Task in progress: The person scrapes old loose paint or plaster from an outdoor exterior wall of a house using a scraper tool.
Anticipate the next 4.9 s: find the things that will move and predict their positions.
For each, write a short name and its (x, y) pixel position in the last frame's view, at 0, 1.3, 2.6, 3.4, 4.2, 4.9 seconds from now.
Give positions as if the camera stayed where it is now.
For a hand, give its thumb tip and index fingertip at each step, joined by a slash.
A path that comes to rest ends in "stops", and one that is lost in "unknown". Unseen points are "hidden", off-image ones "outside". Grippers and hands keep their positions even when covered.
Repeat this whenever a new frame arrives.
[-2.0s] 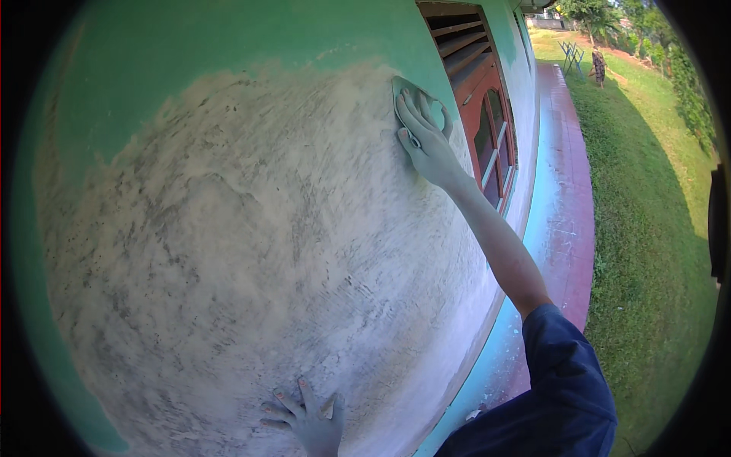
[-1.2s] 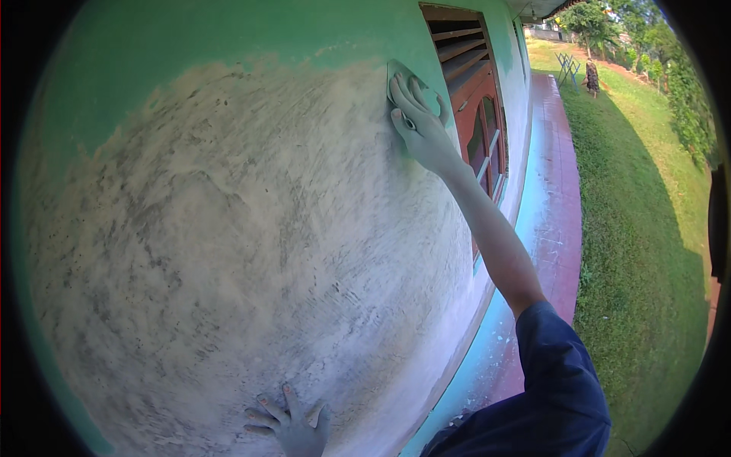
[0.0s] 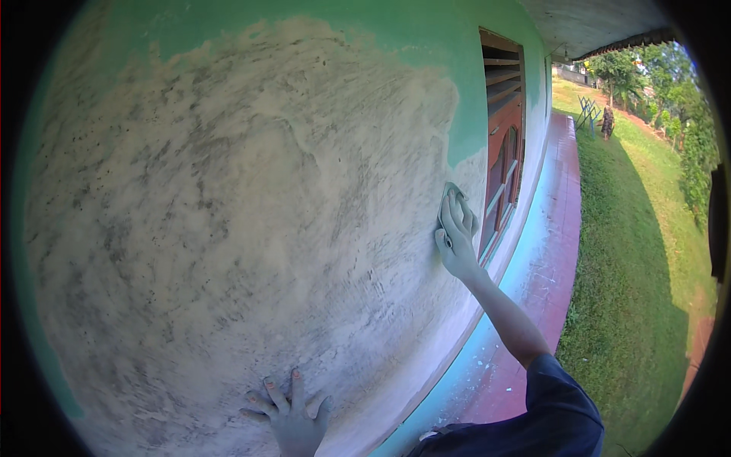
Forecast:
folded sandpaper sheet: (456, 206) (448, 184) (456, 166) (469, 163) (449, 171) (456, 163)
right hand: (439, 216)/(444, 187) (435, 197)/(441, 165) (444, 170)/(454, 161) (441, 173)/(452, 160) (437, 172)/(453, 150) (446, 171)/(450, 160)

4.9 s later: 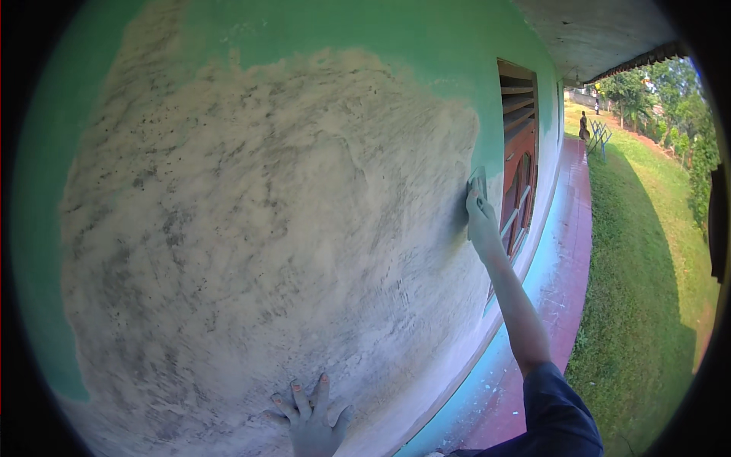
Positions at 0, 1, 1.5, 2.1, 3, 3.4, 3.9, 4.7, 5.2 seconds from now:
folded sandpaper sheet: (477, 186) (479, 192) (481, 192) (504, 229) (419, 405) (410, 407) (422, 409) (429, 405) (432, 397)
left hand: (353, 411)/(325, 377) (356, 415)/(335, 383) (344, 413)/(330, 382) (345, 407)/(321, 376) (404, 409)/(414, 401) (406, 413)/(405, 404) (420, 415)/(412, 404) (428, 411)/(422, 395) (428, 401)/(423, 386)
right hand: (469, 193)/(472, 183) (482, 181)/(470, 198) (475, 190)/(473, 195) (500, 214)/(492, 223) (437, 394)/(421, 393) (429, 409)/(419, 408) (452, 391)/(456, 378) (455, 397)/(458, 380) (465, 398)/(434, 387)

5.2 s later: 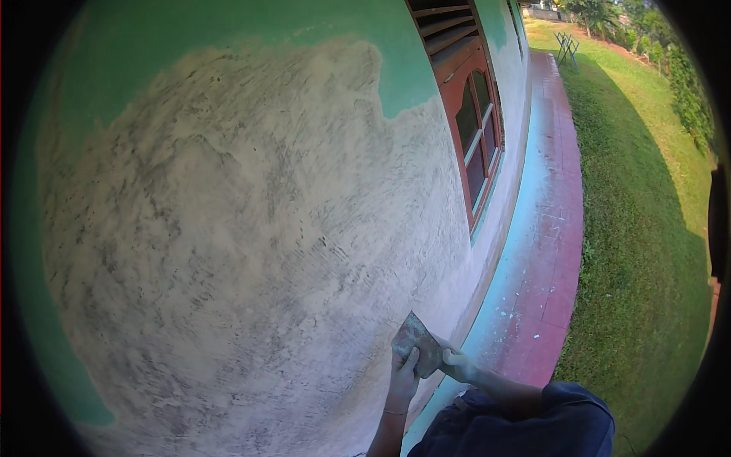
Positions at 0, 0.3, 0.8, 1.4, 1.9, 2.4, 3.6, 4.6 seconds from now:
folded sandpaper sheet: (417, 345) (415, 337) (421, 216) (446, 149) (450, 120) (439, 99) (433, 71) (413, 151)
left hand: (416, 350)/(410, 334) (404, 349)/(404, 339) (311, 348)/(297, 335) (308, 350)/(301, 342) (311, 349)/(303, 340) (310, 349)/(303, 342) stops
right hand: (445, 344)/(415, 335) (431, 318)/(410, 314) (423, 220)/(429, 201) (438, 156)/(442, 147) (442, 114)/(443, 111) (433, 97)/(436, 94) (428, 76)/(427, 81) (402, 158)/(408, 146)

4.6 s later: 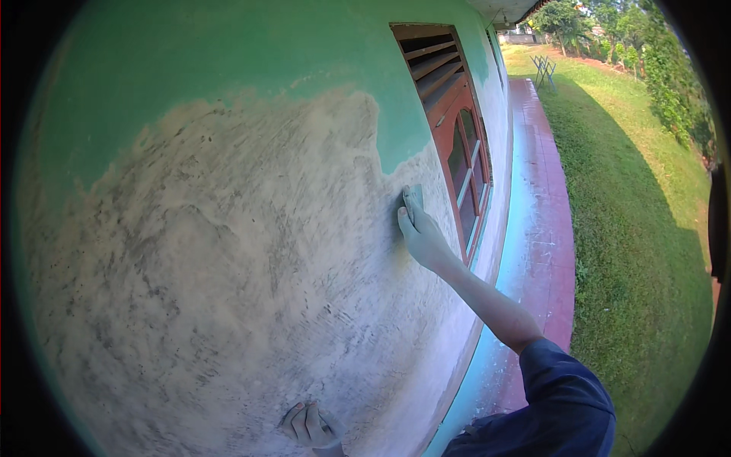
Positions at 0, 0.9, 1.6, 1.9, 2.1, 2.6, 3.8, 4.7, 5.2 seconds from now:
folded sandpaper sheet: (413, 200) (442, 132) (442, 135) (439, 142) (396, 187) (431, 145) (413, 144) (397, 175) (391, 189)
left hand: (320, 410)/(314, 404) (322, 406)/(316, 400) (319, 409)/(314, 402) (318, 407)/(312, 404) (318, 405)/(311, 404) (319, 404)/(313, 399) (340, 407)/(335, 402) (338, 404)/(334, 399) (343, 407)/(339, 403)
right hand: (404, 209)/(407, 194) (432, 135)/(432, 130) (429, 142)/(432, 133) (420, 146)/(427, 134) (384, 186)/(392, 165) (417, 140)/(416, 131) (411, 146)/(410, 146) (392, 155)/(384, 168) (386, 169)/(379, 193)

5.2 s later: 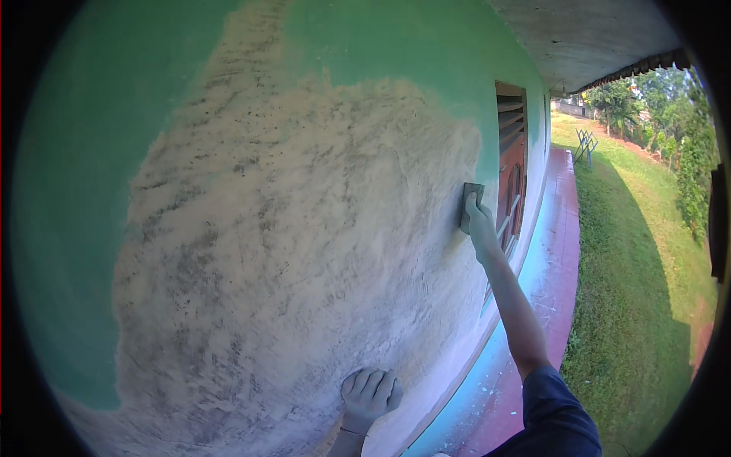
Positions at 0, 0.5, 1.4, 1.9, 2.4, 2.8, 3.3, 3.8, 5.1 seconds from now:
folded sandpaper sheet: (472, 202) (499, 322) (379, 456) outside outside outside outside outside (165, 444)
left hand: (394, 373)/(392, 368) (395, 403)/(392, 388) (375, 456)/(380, 455) outside outside outside outside outside (189, 428)/(140, 428)
right hand: (473, 186)/(461, 203) (499, 321)/(498, 325) (470, 185)/(477, 149) (458, 416)/(464, 420) (387, 445)/(385, 454) outside outside outside (414, 289)/(427, 252)

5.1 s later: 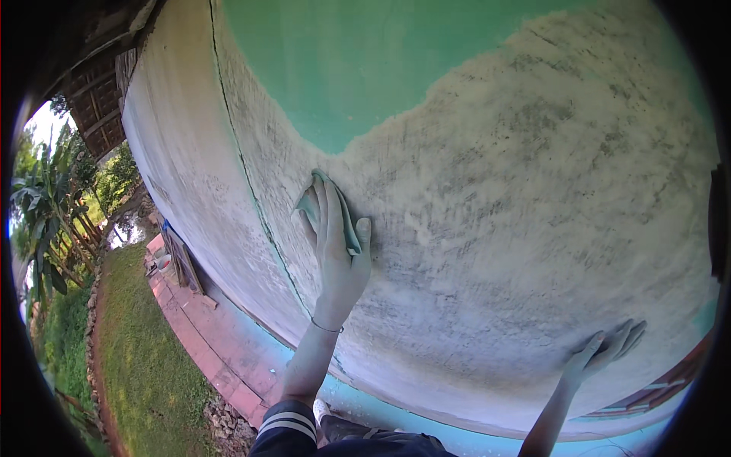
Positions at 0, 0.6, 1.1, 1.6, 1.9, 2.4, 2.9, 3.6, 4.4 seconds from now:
folded sandpaper sheet: (327, 213) (333, 205) (337, 213) (358, 235) (276, 122) (281, 138) (322, 177) (233, 66) (293, 143)
left hand: (361, 225)/(323, 186) (377, 210)/(324, 176) (383, 212)/(334, 177) (397, 235)/(345, 201) (331, 125)/(285, 103) (328, 137)/(295, 113) (342, 170)/(306, 139) (254, 68)/(237, 64) (322, 138)/(285, 109)

